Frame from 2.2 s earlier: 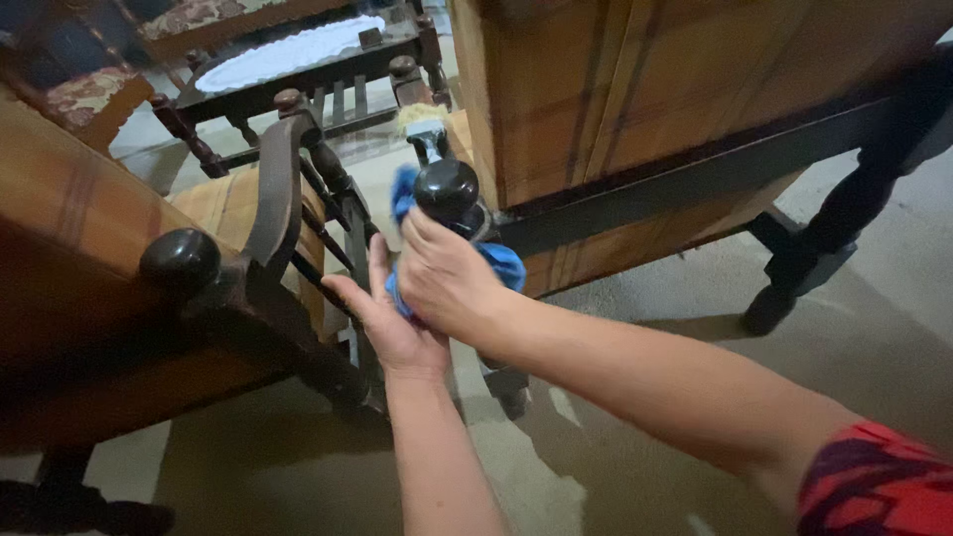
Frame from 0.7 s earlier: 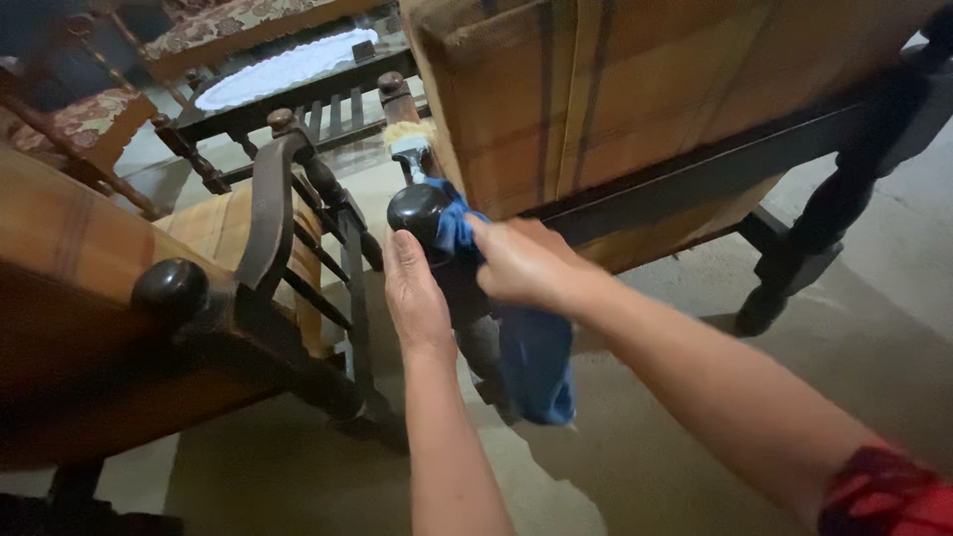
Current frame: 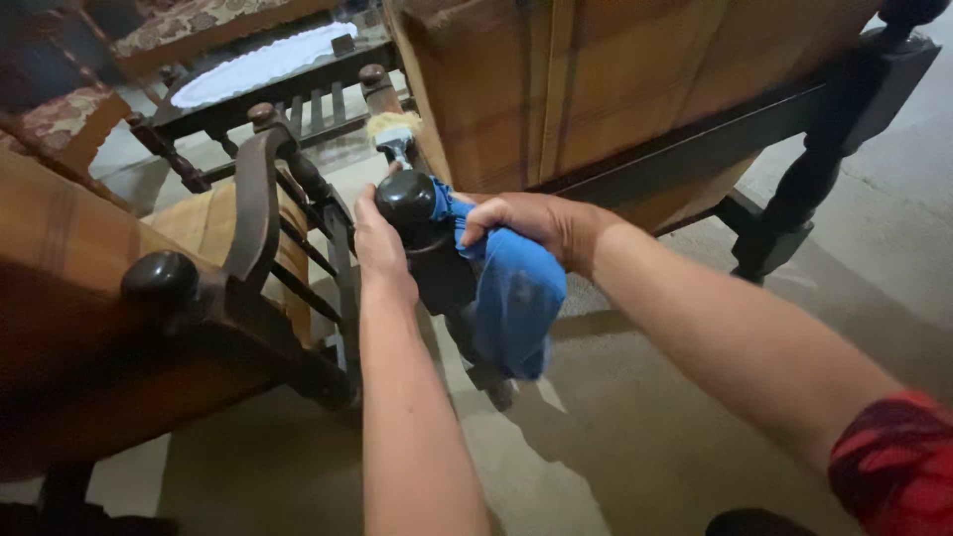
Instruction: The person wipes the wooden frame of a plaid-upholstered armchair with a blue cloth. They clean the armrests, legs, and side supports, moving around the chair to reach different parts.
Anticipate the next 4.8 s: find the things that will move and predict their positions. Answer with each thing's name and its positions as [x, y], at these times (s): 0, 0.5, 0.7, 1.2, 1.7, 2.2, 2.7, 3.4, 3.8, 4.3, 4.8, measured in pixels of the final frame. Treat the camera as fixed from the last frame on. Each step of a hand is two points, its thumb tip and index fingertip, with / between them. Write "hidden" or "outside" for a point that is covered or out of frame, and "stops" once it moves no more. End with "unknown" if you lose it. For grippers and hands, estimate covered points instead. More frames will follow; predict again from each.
blue cloth: [514, 295] [514, 331] [494, 315] [507, 312] [487, 324] [521, 324] [481, 279] [456, 274] [456, 268] [459, 259] [406, 277]
left hand: [362, 188]/[396, 178] [359, 190]/[396, 185] [370, 210]/[395, 200] [379, 223]/[378, 209] [341, 291]/[348, 269] [355, 254]/[349, 240] [341, 227]/[344, 213] [354, 283]/[370, 290] [431, 322]/[430, 341] [407, 285]/[409, 303] [437, 328]/[443, 349]
right hand: [462, 238]/[418, 205] [451, 256]/[418, 226] [474, 269]/[446, 196] [461, 235]/[427, 203] [464, 234]/[427, 187] [491, 241]/[462, 212] [507, 289]/[475, 246] [475, 287]/[462, 233] [475, 245]/[486, 239] [493, 298]/[502, 294] [485, 265]/[488, 260]

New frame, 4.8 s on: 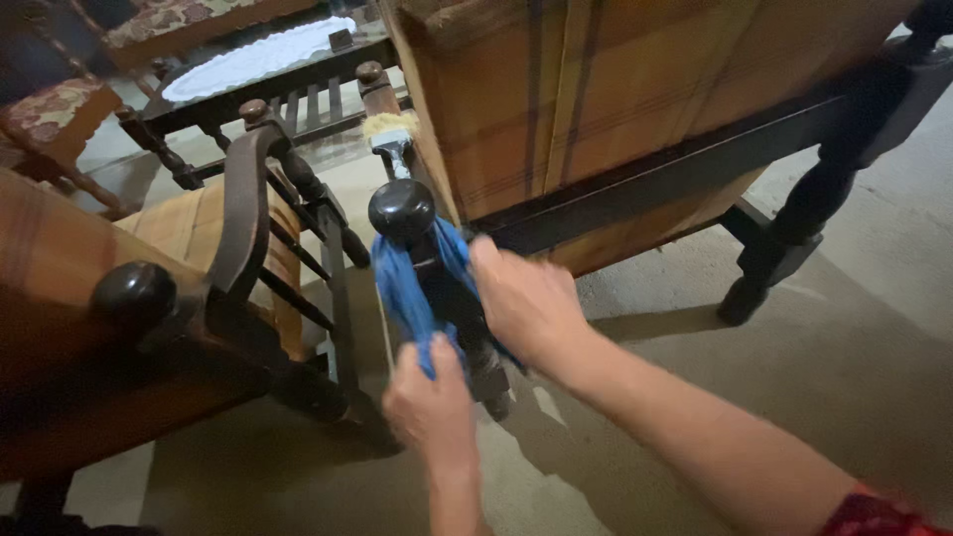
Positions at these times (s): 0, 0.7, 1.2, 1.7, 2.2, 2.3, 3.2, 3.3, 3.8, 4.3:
blue cloth: [405, 286] [417, 296] [487, 283] [571, 269] [589, 287] [557, 303] [494, 311] [479, 298] [436, 271] [435, 267]
left hand: [437, 340]/[443, 361] [466, 359]/[463, 371] [375, 282]/[358, 277] [439, 289]/[418, 256] [493, 318]/[490, 287] [482, 343]/[473, 324] [394, 316]/[379, 316] [374, 319]/[362, 315] [380, 245]/[356, 225] [401, 259]/[384, 238]
right hand: [489, 275]/[492, 269] [466, 253]/[472, 247] [535, 334]/[547, 337] [639, 214]/[605, 201] [670, 217]/[642, 230] [614, 223]/[599, 233] [380, 309]/[372, 266] [376, 304]/[373, 272] [464, 252]/[453, 222] [456, 260]/[458, 249]

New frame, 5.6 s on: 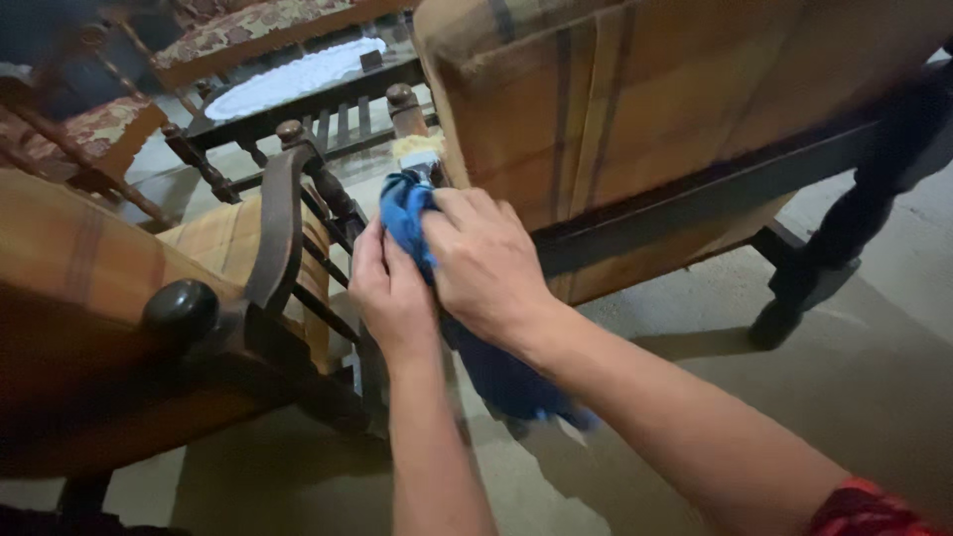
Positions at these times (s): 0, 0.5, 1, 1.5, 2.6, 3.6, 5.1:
blue cloth: [454, 320] [422, 271] [450, 268] [468, 324] [477, 339] [504, 372] [494, 366]
left hand: [390, 236]/[383, 207] [415, 303]/[401, 291] [403, 266]/[401, 257] [456, 337]/[439, 333] [438, 347]/[429, 323] [452, 338]/[453, 332] [491, 371]/[466, 364]
right hand: [426, 244]/[425, 227] [457, 312]/[450, 290] [477, 291]/[479, 256] [490, 345]/[490, 303] [509, 344]/[504, 308] [495, 338]/[476, 311] [507, 363]/[494, 341]

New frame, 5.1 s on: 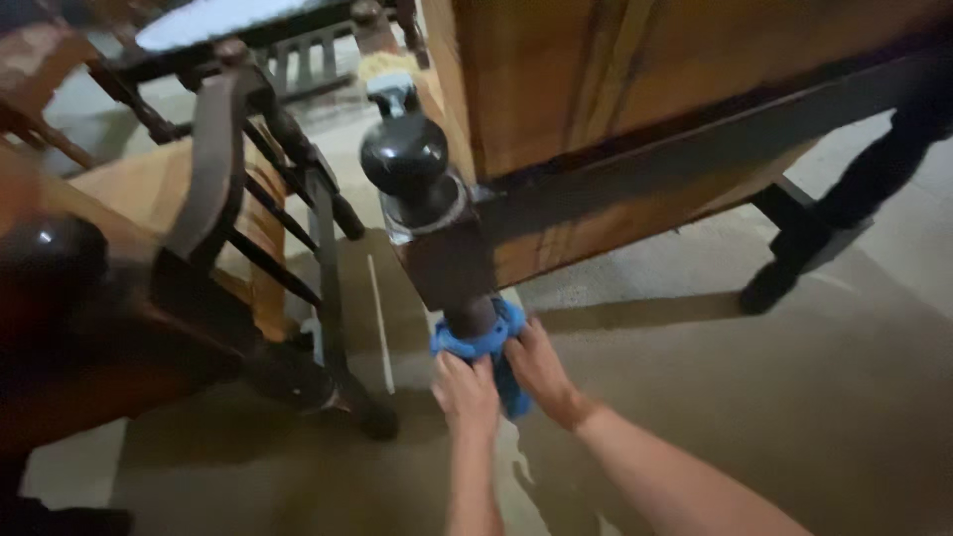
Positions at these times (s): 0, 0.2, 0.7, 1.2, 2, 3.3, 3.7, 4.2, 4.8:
blue cloth: [488, 345] [486, 321] [483, 316] [486, 351] [500, 366] [506, 421] [532, 423] [511, 429] [480, 322]
left hand: [483, 350]/[454, 341] [456, 327]/[432, 303] [457, 329]/[438, 308] [463, 355]/[453, 346] [462, 357]/[450, 323] [476, 418]/[473, 412] [519, 414]/[489, 360] [431, 400]/[428, 389] [449, 328]/[407, 301]
right hand: [507, 343]/[490, 316] [510, 306]/[493, 287] [506, 306]/[491, 281] [516, 337]/[510, 320] [517, 341]/[498, 310] [527, 407]/[511, 388] [540, 385]/[524, 365] [541, 452]/[529, 434] [523, 302]/[530, 280]

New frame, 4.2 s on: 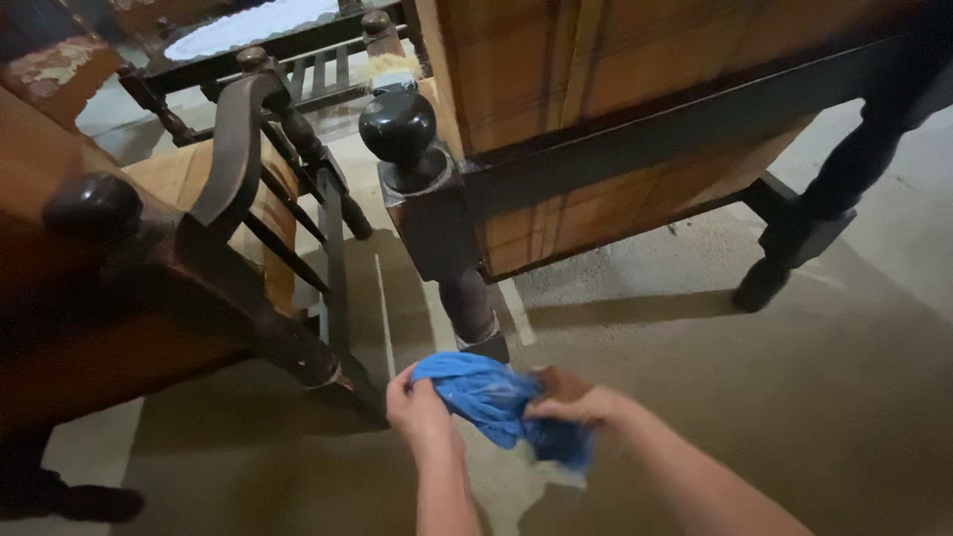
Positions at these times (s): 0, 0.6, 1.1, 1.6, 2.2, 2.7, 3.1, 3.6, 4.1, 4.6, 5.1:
blue cloth: [494, 399] [464, 294] [463, 308] [458, 325] [498, 346] [506, 345] [519, 344] [497, 339] [496, 356] [459, 381] [506, 386]
left hand: [421, 370]/[418, 361] [437, 299]/[399, 275] [437, 311]/[418, 310] [415, 354]/[427, 350] [422, 334]/[416, 324] [419, 326]/[409, 317] [421, 328]/[409, 316] [421, 327]/[413, 320] [430, 308]/[436, 306] [411, 351]/[413, 352] [475, 354]/[492, 354]
right hand: [522, 419]/[513, 408] [504, 278]/[510, 256] [494, 271]/[483, 260] [476, 261]/[465, 243] [468, 302]/[458, 291] [478, 292]/[470, 290] [494, 307]/[480, 304] [502, 316]/[498, 294] [503, 359]/[507, 331] [486, 395]/[456, 383] [525, 367]/[509, 344]

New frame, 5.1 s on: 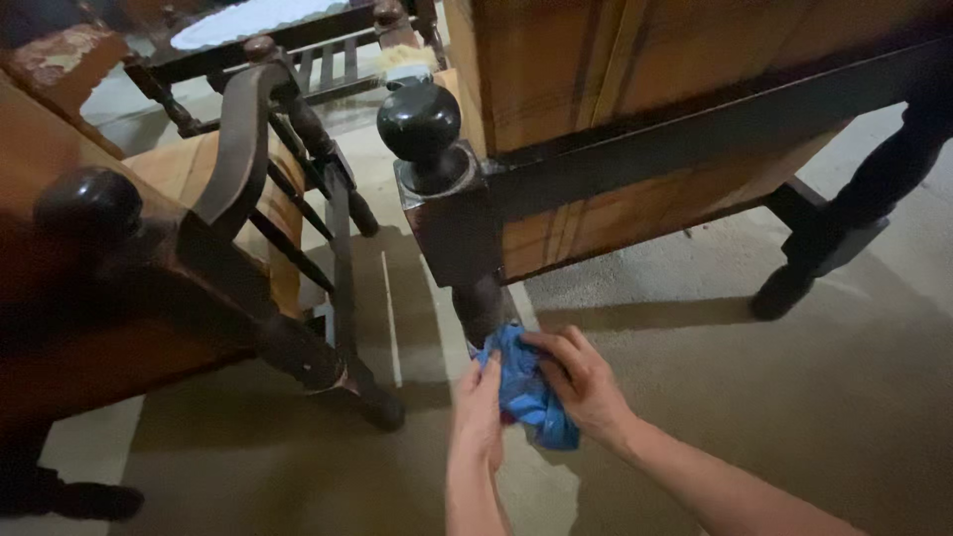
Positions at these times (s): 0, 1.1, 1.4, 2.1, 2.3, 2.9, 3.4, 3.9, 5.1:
blue cloth: [524, 384] [453, 302] [537, 313] [502, 289] [494, 307] [475, 196] [423, 188] [442, 184] [851, 41]
left hand: [492, 351]/[509, 350] [479, 330]/[465, 327] [437, 293]/[431, 282] [443, 273]/[450, 268] [443, 270]/[443, 268] [446, 257]/[428, 217] [377, 252]/[401, 215] [353, 166]/[401, 160] [846, 38]/[844, 9]
right hand: [545, 365]/[529, 341] [502, 324]/[510, 297] [567, 301]/[556, 301] [502, 311]/[501, 287] [495, 273]/[494, 260] [436, 256]/[418, 228] [421, 227]/[379, 190] [476, 186]/[464, 160] [885, 42]/[891, 18]

